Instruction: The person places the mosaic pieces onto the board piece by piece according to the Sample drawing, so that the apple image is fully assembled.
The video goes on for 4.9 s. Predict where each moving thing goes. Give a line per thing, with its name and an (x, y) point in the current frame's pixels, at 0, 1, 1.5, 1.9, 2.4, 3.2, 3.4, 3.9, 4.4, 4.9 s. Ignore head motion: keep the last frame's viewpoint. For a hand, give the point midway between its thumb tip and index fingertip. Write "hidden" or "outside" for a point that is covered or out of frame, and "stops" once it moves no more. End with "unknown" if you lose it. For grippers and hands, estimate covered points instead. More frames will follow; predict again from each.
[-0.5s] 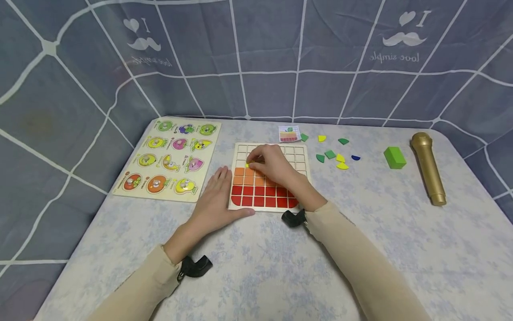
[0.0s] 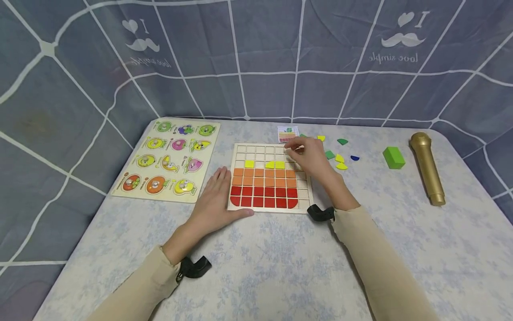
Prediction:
yellow mosaic piece: (321, 138) (321, 140) (315, 141) (280, 153) (258, 164) stops
yellow mosaic piece: (339, 158) (339, 158) (339, 158) (339, 158) (339, 158) (339, 158) (339, 158) (339, 158) (337, 155) (297, 151)
right hand: (283, 149) (318, 139) (311, 141) (276, 147) (254, 161) (299, 158) (321, 155) (335, 158) (335, 156) (295, 147)

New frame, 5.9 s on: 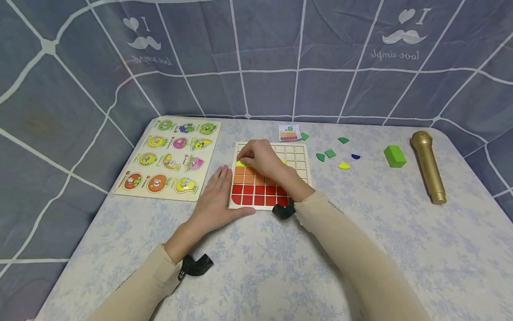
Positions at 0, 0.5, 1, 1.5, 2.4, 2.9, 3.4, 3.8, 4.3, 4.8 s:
yellow mosaic piece: (344, 166) (344, 166) (344, 166) (344, 165) (343, 164) (342, 164) (338, 158) (310, 159) (290, 164) (291, 164)
right hand: (236, 158) (256, 155) (294, 151) (326, 149) (339, 166) (336, 167) (333, 160) (307, 153) (286, 160) (286, 160)

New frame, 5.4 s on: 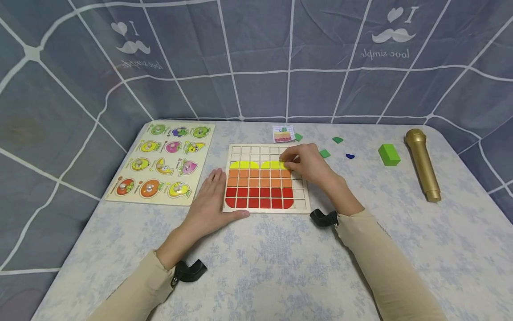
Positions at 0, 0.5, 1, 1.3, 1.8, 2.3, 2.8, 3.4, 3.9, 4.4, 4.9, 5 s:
green quarter-circle mosaic piece: (315, 158) (315, 158) (314, 156) (313, 156) (303, 150) (282, 152) (274, 157) stops
green square mosaic piece: (325, 153) (325, 153) (325, 153) (325, 153) (325, 153) (325, 153) (325, 153) (325, 153) (325, 153) (323, 152) (319, 145) (316, 142)
right hand: (280, 162) (309, 147) (310, 157) (309, 157) (299, 151) (279, 150) (272, 154) (276, 151) (311, 139) (320, 153) (316, 144) (315, 140)

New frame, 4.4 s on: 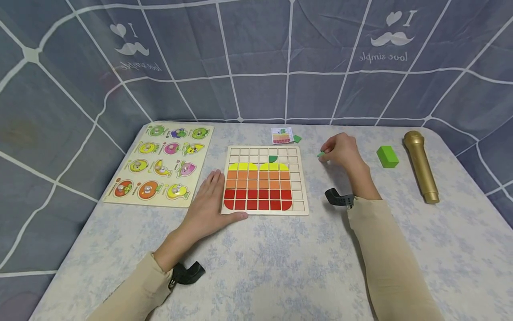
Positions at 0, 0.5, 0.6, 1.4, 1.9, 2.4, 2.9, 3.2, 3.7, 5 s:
green square mosaic piece: (321, 154) (318, 146) (315, 143) (274, 152) (265, 157) stops
green square mosaic piece: (297, 139) (297, 139) (297, 139) (297, 139) (297, 139) (297, 139) (297, 139) (296, 139) (296, 139) (286, 138)
right hand: (319, 155) (315, 145) (313, 142) (273, 149) (265, 156) (260, 159) (260, 159) (268, 151) (295, 132) (283, 137)

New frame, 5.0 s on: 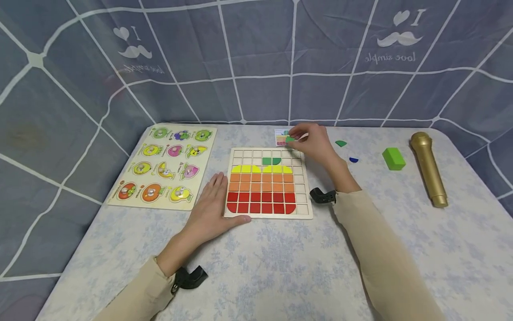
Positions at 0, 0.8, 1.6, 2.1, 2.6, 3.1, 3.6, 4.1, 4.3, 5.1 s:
green square mosaic piece: (289, 140) (276, 154) (282, 155) stops
green quarter-circle mosaic piece: (341, 144) (341, 144) (341, 144) (339, 141) (335, 144) (334, 146) (324, 143) (290, 150) (283, 154) (273, 156)
right hand: (286, 139) (274, 154) (291, 145) (333, 140) (334, 143) (333, 145) (325, 137) (291, 145) (283, 150) (273, 157)

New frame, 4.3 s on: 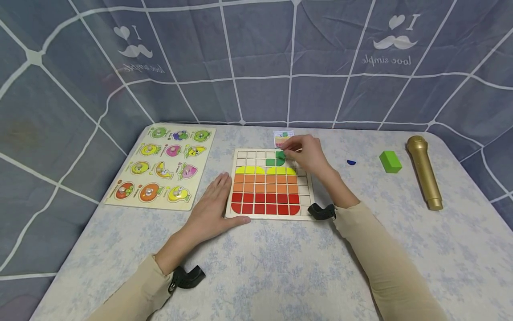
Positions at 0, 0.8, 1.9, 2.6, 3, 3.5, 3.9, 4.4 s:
green quarter-circle mosaic piece: (282, 155) (272, 156) (271, 156) (276, 155) stops
blue semicircle mosaic piece: (351, 162) (351, 162) (351, 162) (351, 162) (351, 162) (335, 161) (291, 157) (267, 161)
right hand: (281, 151) (272, 158) (269, 154) (342, 155) (345, 160) (332, 160) (289, 156) (263, 157)

